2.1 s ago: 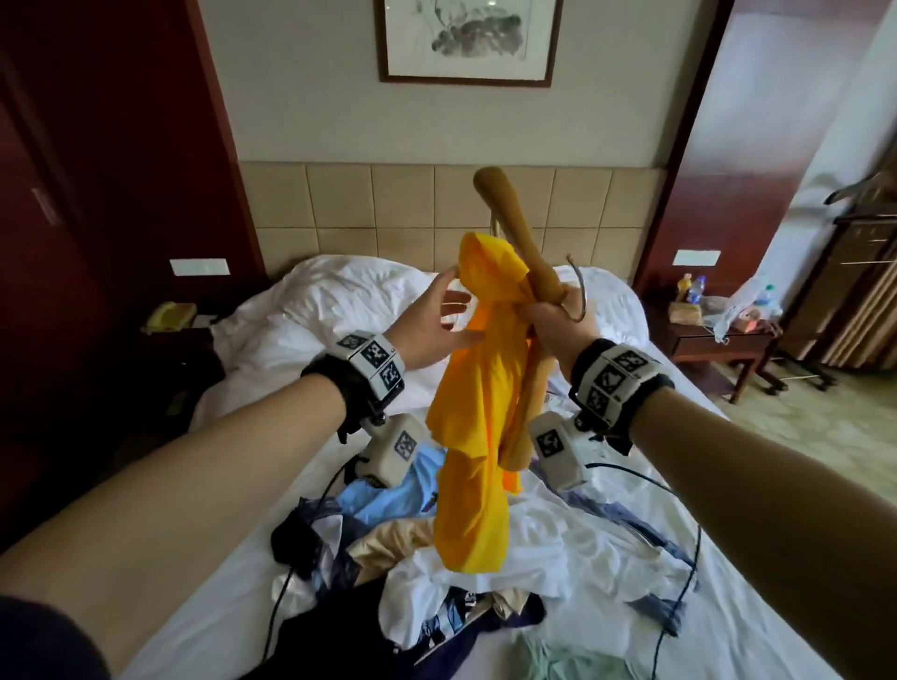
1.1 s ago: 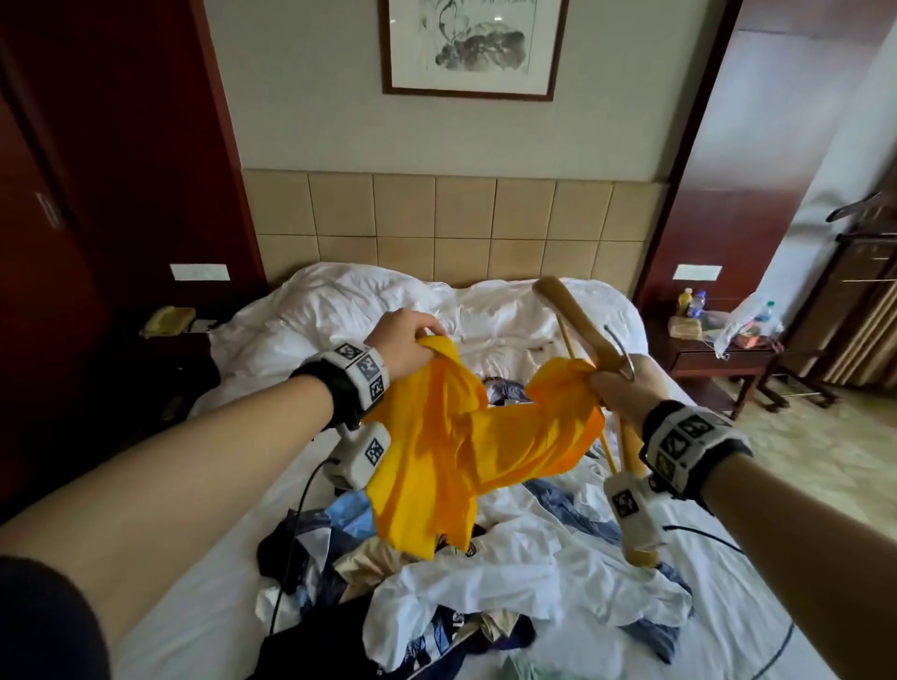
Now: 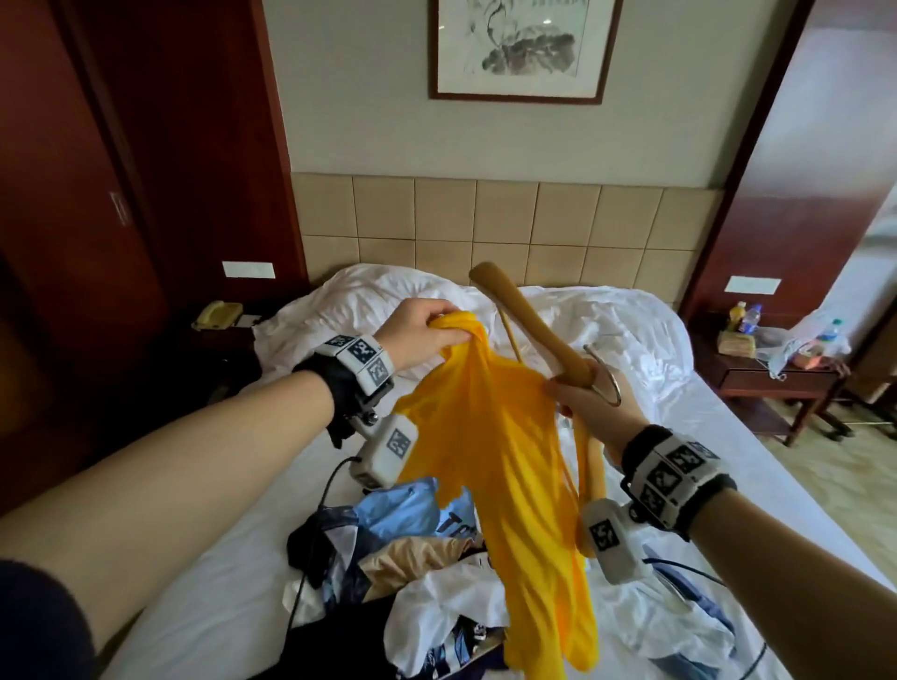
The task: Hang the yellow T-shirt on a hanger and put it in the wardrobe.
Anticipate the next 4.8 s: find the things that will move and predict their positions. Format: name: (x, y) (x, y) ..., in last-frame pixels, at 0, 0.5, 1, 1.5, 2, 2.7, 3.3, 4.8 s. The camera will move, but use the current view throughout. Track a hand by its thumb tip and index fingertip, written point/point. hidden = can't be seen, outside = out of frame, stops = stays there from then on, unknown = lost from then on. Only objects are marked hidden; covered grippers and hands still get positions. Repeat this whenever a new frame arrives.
yellow T-shirt: (507, 463) (465, 477) (440, 486) (430, 475) (394, 495) (399, 502) (448, 516) (386, 521)
wooden hanger: (575, 372) (525, 341) (507, 341) (528, 407) (481, 365) (505, 442) (528, 403) (502, 378)
left hand: (468, 335)/(467, 328) (496, 357)/(475, 351) (474, 368)/(469, 363) (452, 335)/(450, 330) (436, 379)/(449, 372) (380, 372)/(391, 359) (358, 408)/(339, 408) (381, 425)/(341, 427)
right hand: (545, 387)/(553, 383) (499, 371)/(516, 365) (487, 362)/(498, 353) (503, 434)/(512, 429) (455, 403)/(443, 359) (484, 470)/(486, 453) (515, 428)/(524, 425) (485, 402)/(476, 388)

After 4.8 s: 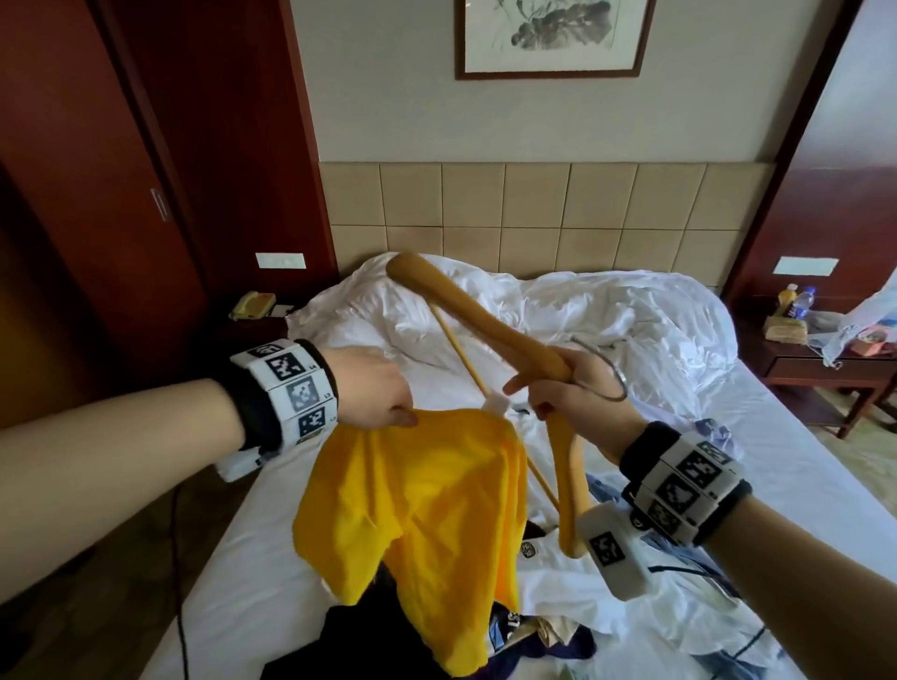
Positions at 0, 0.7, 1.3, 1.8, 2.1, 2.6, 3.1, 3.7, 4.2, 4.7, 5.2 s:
yellow T-shirt: (428, 512) (426, 502) (456, 502) (470, 502) (491, 496) (508, 511) (508, 494) (541, 473) (501, 446) (492, 440) (467, 443)
wooden hanger: (547, 367) (530, 314) (554, 402) (550, 404) (563, 375) (549, 329) (533, 295) (514, 271) (487, 258) (457, 246) (431, 248)
left hand: (421, 416)/(381, 416) (415, 371)/(388, 369) (355, 373)/(325, 378) (369, 362)/(334, 357) (413, 364)/(396, 365) (447, 352)/(459, 315) (496, 324)/(495, 311) (499, 299)/(499, 269) (481, 290)/(466, 280) (455, 277)/(441, 270) (441, 281)/(415, 270)
right hand: (529, 392)/(519, 378) (507, 357)/(498, 339) (549, 439)/(505, 380) (558, 436)/(501, 386) (554, 407)/(516, 371) (516, 342)/(507, 341) (509, 302)/(511, 301) (535, 313)/(550, 300) (639, 398)/(643, 367) (690, 436)/(706, 448) (657, 441)/(656, 400)

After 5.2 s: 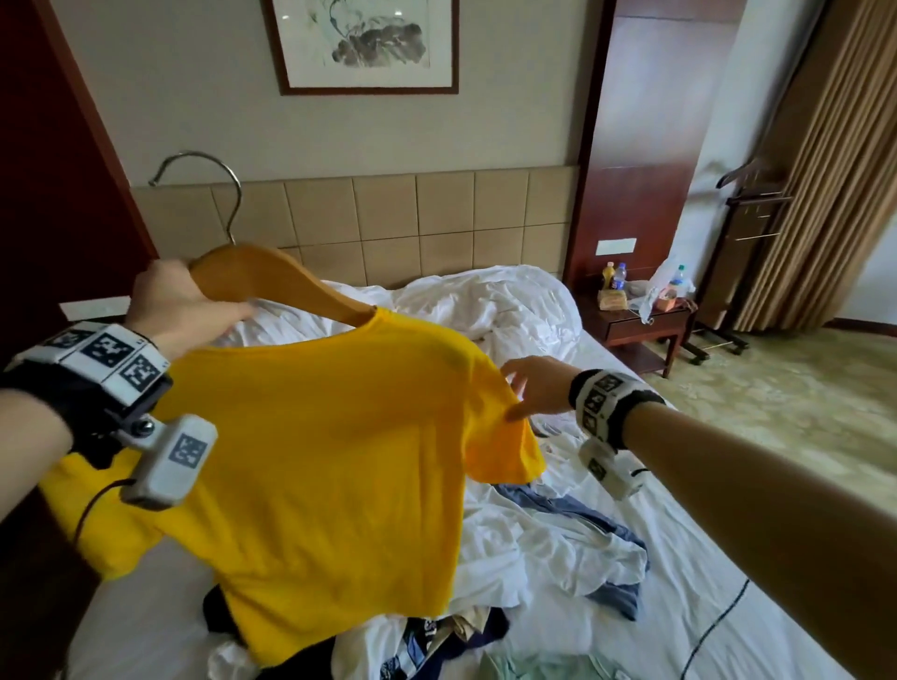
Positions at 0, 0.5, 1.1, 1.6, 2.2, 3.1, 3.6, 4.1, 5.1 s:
yellow T-shirt: (322, 470) (370, 481) (412, 468) (422, 459) (430, 460) (428, 466) (380, 460) (230, 518) hidden
wooden hanger: (241, 272) (318, 280) (351, 264) (373, 257) (394, 254) (388, 277) (310, 252) outside hidden
left hand: (259, 306)/(228, 297) (334, 321)/(315, 270) (237, 437)/(233, 395) (175, 469)/(172, 481) (201, 461)/(185, 443) (143, 457)/(145, 460) (306, 309)/(287, 269) (17, 340)/outside unknown
right hand: (504, 418)/(500, 382) (313, 330)/(338, 296) (338, 288)/(377, 293) (365, 277)/(400, 287) (383, 268)/(420, 287) (373, 292)/(415, 308) (298, 274)/(343, 290) (166, 354)/(180, 341) unknown

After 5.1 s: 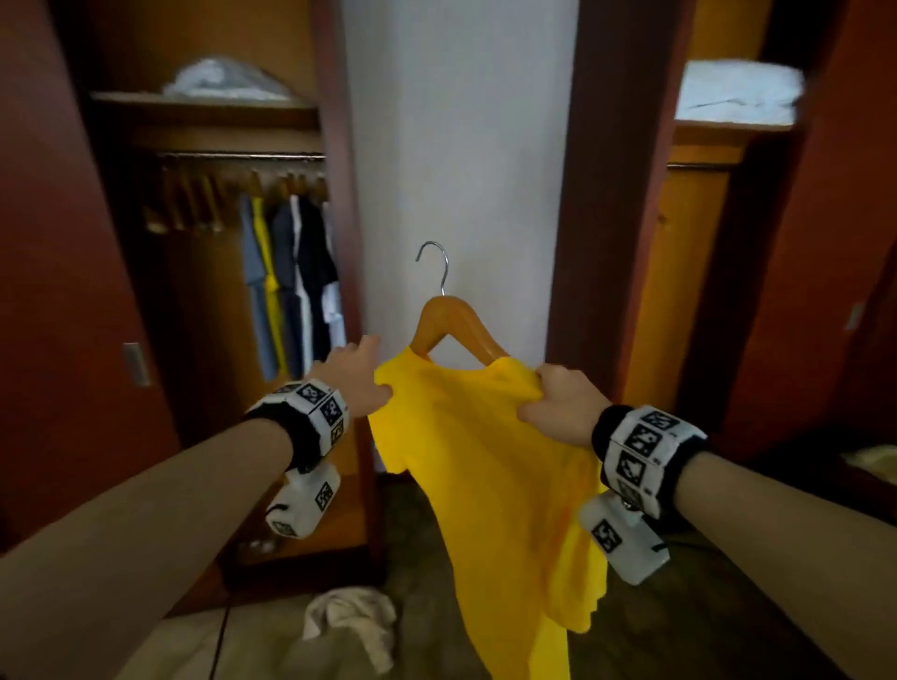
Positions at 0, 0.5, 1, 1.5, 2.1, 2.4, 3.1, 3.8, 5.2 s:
yellow T-shirt: (498, 491) (298, 376) (236, 312) (228, 290) (212, 260) (211, 235) (234, 247) (222, 257) (222, 257)
wooden hanger: (447, 317) (270, 262) (225, 227) (236, 221) (216, 193) (224, 167) (232, 184) stops
wooden hanger: hidden hidden hidden hidden (197, 185) (197, 185) (197, 185) (197, 189) (264, 247)
left hand: (390, 387)/(376, 337) (203, 346)/(186, 305) (184, 281)/(169, 252) (196, 261)/(192, 240) (203, 227)/(197, 203) (207, 203)/(199, 184) (214, 212)/(210, 199) (208, 215)/(202, 200) (282, 262)/(279, 257)
right hand: (519, 410)/(532, 402) (317, 314)/(326, 313) (252, 261)/(263, 259) (251, 249)/(260, 250) (230, 220)/(244, 217) (234, 192)/(243, 192) (242, 209)/(254, 196) (215, 207)/(228, 215) (293, 290)/(303, 284)

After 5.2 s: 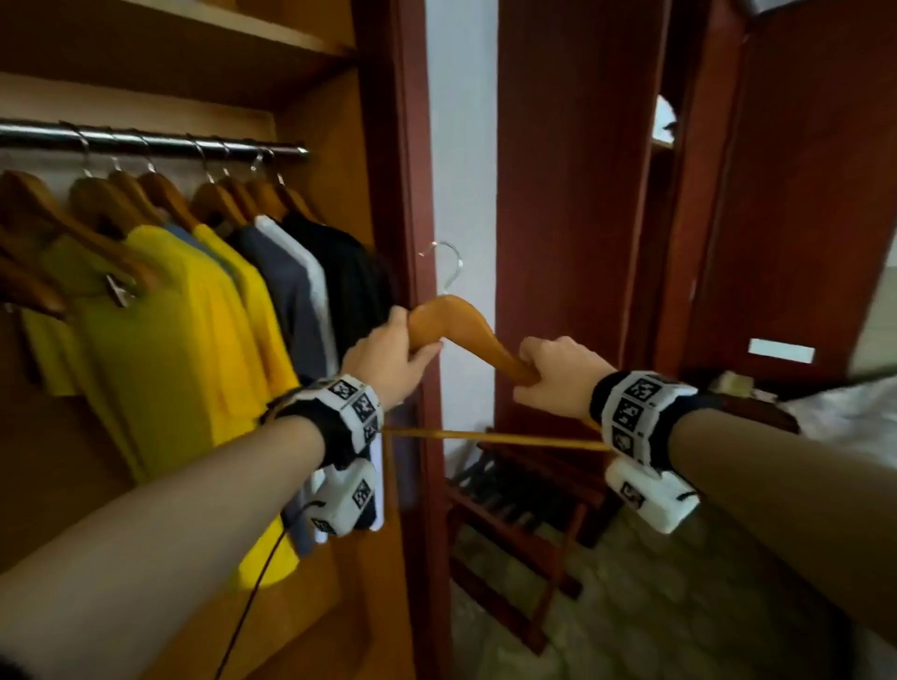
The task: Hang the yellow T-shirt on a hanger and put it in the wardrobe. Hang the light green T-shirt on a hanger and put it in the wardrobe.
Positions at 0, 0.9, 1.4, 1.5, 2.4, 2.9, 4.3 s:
wooden hanger: (448, 320) outside outside outside hidden hidden hidden
left hand: (445, 341)/(408, 334) outside outside outside unknown
right hand: (514, 391)/(525, 375) outside outside outside unknown

